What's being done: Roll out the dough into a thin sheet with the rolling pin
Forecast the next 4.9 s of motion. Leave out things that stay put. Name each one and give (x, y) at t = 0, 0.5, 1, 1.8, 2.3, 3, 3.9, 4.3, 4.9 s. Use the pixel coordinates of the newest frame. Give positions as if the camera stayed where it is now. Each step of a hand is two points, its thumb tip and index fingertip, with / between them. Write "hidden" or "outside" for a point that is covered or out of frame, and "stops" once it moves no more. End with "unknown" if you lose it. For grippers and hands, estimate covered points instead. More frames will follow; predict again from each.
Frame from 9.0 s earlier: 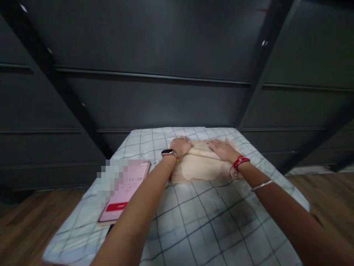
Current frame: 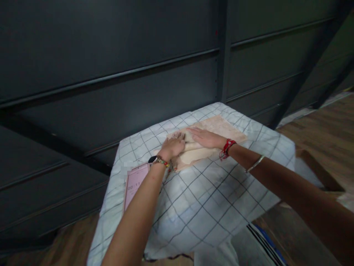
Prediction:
wooden rolling pin: (191, 146) (191, 143) (189, 147) (191, 141) (186, 149) (194, 138) (190, 139) (190, 142) (191, 143)
left hand: (182, 142)/(184, 137) (181, 137)/(182, 134) (182, 141)/(184, 138) (180, 134)/(181, 136) (180, 145)/(181, 137) (186, 130)/(186, 130) (185, 126)/(185, 124) (188, 138)/(192, 128) (186, 146)/(192, 132)
right hand: (191, 137)/(184, 130) (190, 129)/(184, 123) unknown

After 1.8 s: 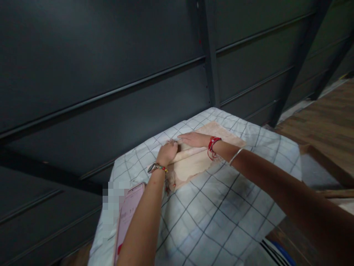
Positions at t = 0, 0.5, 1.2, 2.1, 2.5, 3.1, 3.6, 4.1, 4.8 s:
wooden rolling pin: (188, 153) (182, 163) (191, 148) (187, 150) (187, 154) (187, 155) (187, 157) (194, 157) (191, 157)
left hand: (175, 146)/(177, 147) (176, 159)/(177, 149) (182, 141)/(183, 141) (180, 138)/(181, 135) (184, 150)/(187, 139) (182, 159)/(188, 143) (179, 158)/(183, 143) (188, 161)/(195, 150) (183, 151)/(190, 147)
right hand: (179, 141)/(177, 142) (187, 169)/(184, 163) (191, 141)/(187, 140) (191, 138)/(188, 137) (194, 149)/(192, 148) (196, 151)/(194, 151) (200, 156)/(195, 153) (204, 156)/(200, 151) (202, 155)/(202, 153)

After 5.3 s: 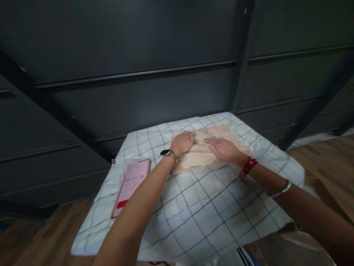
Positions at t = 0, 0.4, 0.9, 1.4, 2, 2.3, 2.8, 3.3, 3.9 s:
wooden rolling pin: (199, 149) (199, 147) (201, 149) (200, 144) (198, 152) (201, 146) (201, 145) (196, 158) (194, 149)
left hand: (191, 138)/(193, 136) (193, 138)/(194, 136) (195, 139)/(195, 136) (193, 134)/(192, 130) (196, 144)/(197, 141) (196, 137)/(196, 137) (197, 138)/(196, 136) (193, 152)/(192, 154) (188, 137)/(185, 144)
right hand: (208, 147)/(205, 141) (209, 141)/(204, 138) (209, 145)/(205, 136) (206, 134)/(203, 130) (205, 157)/(202, 148) (207, 140)/(204, 136) (206, 138)/(204, 136) (202, 164)/(201, 153) (199, 142)/(200, 141)

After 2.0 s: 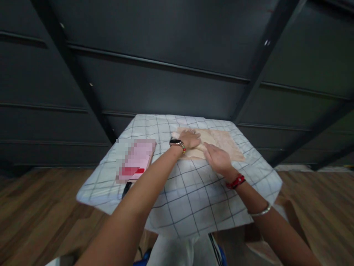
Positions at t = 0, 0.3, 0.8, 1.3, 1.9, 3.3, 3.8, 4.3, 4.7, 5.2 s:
wooden rolling pin: (200, 147) (202, 144) (202, 143) (198, 151) (197, 144) (199, 148) (199, 148) (199, 145) (197, 145) (196, 154)
left hand: (199, 140)/(200, 138) (201, 135)/(200, 134) (201, 135)/(199, 134) (197, 145)/(194, 147) (195, 132)/(189, 137) unknown
right hand: (206, 152)/(204, 144) (210, 138)/(207, 136) (209, 137)/(207, 136) (202, 157)/(203, 148) (203, 138)/(203, 139) (206, 147)/(204, 147) (207, 145)/(204, 144) (206, 143)/(200, 140) (205, 144)/(199, 139) (206, 149)/(199, 144)

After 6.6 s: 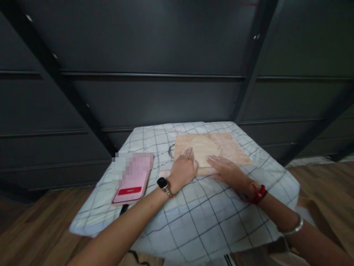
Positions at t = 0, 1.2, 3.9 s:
wooden rolling pin: (200, 171) (204, 159) (207, 152)
left hand: (195, 159)/(193, 151) (196, 148)/(197, 146) (203, 138)/(201, 135)
right hand: (210, 171)/(206, 162) (218, 156)/(212, 151) (217, 143)/(215, 138)

